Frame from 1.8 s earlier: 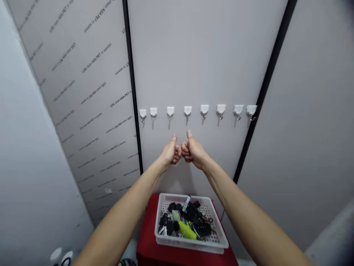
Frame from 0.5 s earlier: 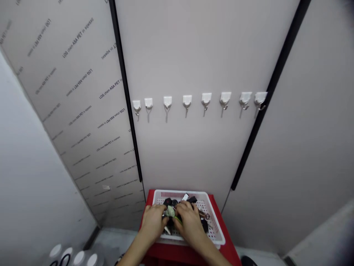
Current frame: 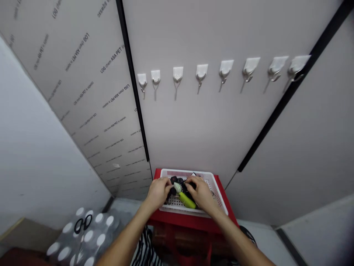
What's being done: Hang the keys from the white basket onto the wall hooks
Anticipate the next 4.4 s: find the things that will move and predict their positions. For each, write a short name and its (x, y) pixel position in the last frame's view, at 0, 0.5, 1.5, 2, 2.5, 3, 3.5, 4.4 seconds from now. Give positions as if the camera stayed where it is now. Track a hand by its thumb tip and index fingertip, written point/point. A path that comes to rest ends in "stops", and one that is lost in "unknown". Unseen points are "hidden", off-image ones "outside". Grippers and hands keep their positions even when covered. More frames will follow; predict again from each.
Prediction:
keychain with neon yellow tag and black strap: (183, 195) (181, 195) (198, 169) (180, 178) (171, 179) (157, 171) (142, 141) (146, 130)
left hand: (170, 187)/(171, 189) (171, 178)/(171, 180) (190, 175)/(193, 175) (177, 159)/(171, 149) (173, 166)/(167, 147) (163, 151)/(152, 133) (142, 119)/(125, 104) (144, 133)/(140, 123)
right hand: (187, 185)/(185, 185) (183, 198)/(184, 196) (204, 169)/(201, 167) (191, 185)/(189, 180) (183, 153)/(181, 158) (159, 134)/(158, 140) (139, 111)/(140, 107) (160, 132)/(158, 130)

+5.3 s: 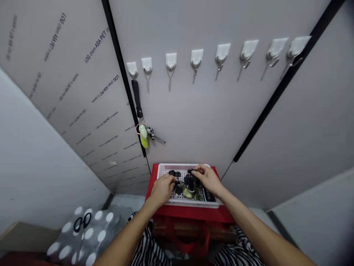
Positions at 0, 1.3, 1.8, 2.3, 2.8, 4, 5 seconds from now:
black key fob with braided strap: (208, 192) (207, 188) (165, 134) (146, 111) (147, 112) (153, 117) (153, 117)
left hand: (173, 185)/(176, 183) (173, 187)/(175, 184) (168, 135)/(171, 133) (148, 110)/(153, 111) (152, 112)/(156, 111) (171, 179)/(174, 173) (180, 187)/(183, 187)
right hand: (192, 172)/(193, 174) (198, 172)/(198, 173) (161, 113)/(167, 114) (143, 83)/(148, 86) (142, 82)/(148, 87) (188, 185)/(185, 177) (195, 196)/(193, 194)

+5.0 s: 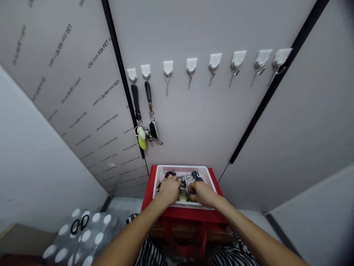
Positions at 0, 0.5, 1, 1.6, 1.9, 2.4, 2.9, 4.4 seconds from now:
key bunch with brass charm: (184, 195) (192, 181) (178, 151) (168, 94) (169, 104) stops
black-headed keys with silver clip: hidden hidden (199, 182) (199, 182) (199, 182) (196, 175) (187, 179) (192, 138)
left hand: (178, 188)/(181, 188) (191, 187)/(191, 175) (176, 141)/(179, 143) (162, 67)/(165, 67) (160, 92)/(163, 88) (185, 184)/(189, 184) (185, 179)/(186, 176) (184, 157)/(192, 143)
right hand: (192, 197)/(190, 194) (195, 176)/(196, 177) (184, 143)/(183, 143) (171, 69)/(171, 75) (178, 94)/(176, 97) (196, 178)/(196, 176) (192, 178)/(188, 178) (194, 129)/(190, 132)

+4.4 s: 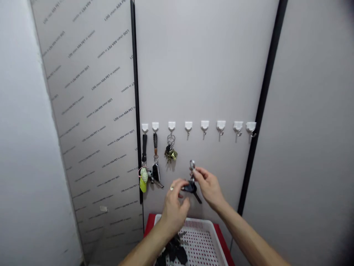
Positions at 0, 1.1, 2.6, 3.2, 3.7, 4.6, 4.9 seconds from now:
black-headed keys with silver clip: (191, 185) (187, 153) stops
small ring of black-headed keys: hidden (178, 251) (202, 142) stops
ring of black-headed keys: hidden hidden (172, 232) (171, 230) (174, 234) (224, 142) (220, 142)
left hand: (184, 207)/(191, 192) (168, 237)/(171, 228) (204, 150)/(202, 137) (169, 228)/(172, 220) (169, 234)/(173, 226) (225, 155)/(223, 142) (223, 162)/(220, 148)
right hand: (192, 177)/(190, 179) (182, 231)/(179, 226) (206, 133)/(205, 134) (186, 221)/(181, 218) (178, 230)/(174, 234) (227, 132)/(225, 134) (224, 134)/(221, 136)

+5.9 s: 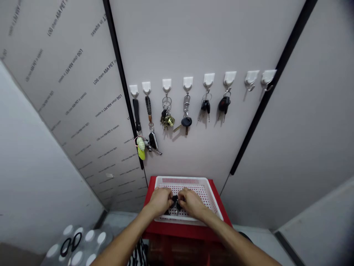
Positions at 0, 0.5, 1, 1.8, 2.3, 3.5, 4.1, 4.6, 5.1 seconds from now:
wide bunch of black-headed keys: (175, 202) (200, 169) (257, 95) (244, 101) stops
black and silver keys on large ring: (164, 208) (164, 208) (164, 208) (164, 208) (164, 204) (250, 117) (270, 102) (261, 106) (261, 106)
left hand: (171, 201)/(172, 200) (193, 172)/(195, 164) (251, 112)/(250, 97) (198, 164)/(202, 153) (160, 205)/(163, 202) (245, 123)/(251, 115) (267, 118)/(272, 109) (218, 162)/(212, 165) (192, 113)/(169, 68)
right hand: (182, 201)/(178, 201) (201, 162)/(202, 165) (260, 86)/(261, 87) (260, 100)/(254, 95) (167, 207)/(166, 205) (255, 106)/(250, 113) unknown

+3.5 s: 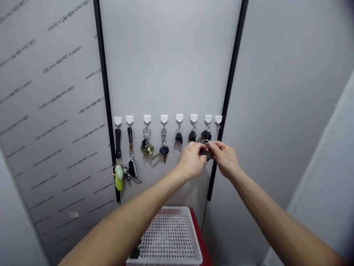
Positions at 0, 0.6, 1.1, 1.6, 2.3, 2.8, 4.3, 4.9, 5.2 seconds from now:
keychain with neon yellow tag and black strap: (119, 169) (119, 169) (119, 169) (119, 169) (119, 169) (118, 168) (115, 180) (157, 227) (157, 230)
black key fob with braided strap: (132, 159) (132, 159) (132, 159) (132, 159) (132, 159) (126, 152) (131, 155) (166, 231) (169, 228)
key bunch with brass charm: (147, 146) (147, 146) (147, 146) (147, 146) (147, 146) (147, 146) (143, 146) (169, 227) (171, 232)
black-headed keys with silver clip: (164, 148) (164, 148) (164, 148) (164, 148) (164, 148) (165, 135) (147, 142) (174, 226) (181, 234)
black and silver keys on large ring: (205, 151) (220, 139) (218, 140) stops
left hand: (203, 156)/(207, 149) (219, 152)/(222, 145) (190, 190)/(185, 193) (163, 148)/(145, 116) (132, 143)/(120, 127) (119, 141)/(119, 134) (138, 140)/(138, 137) (164, 217)/(170, 207) unknown

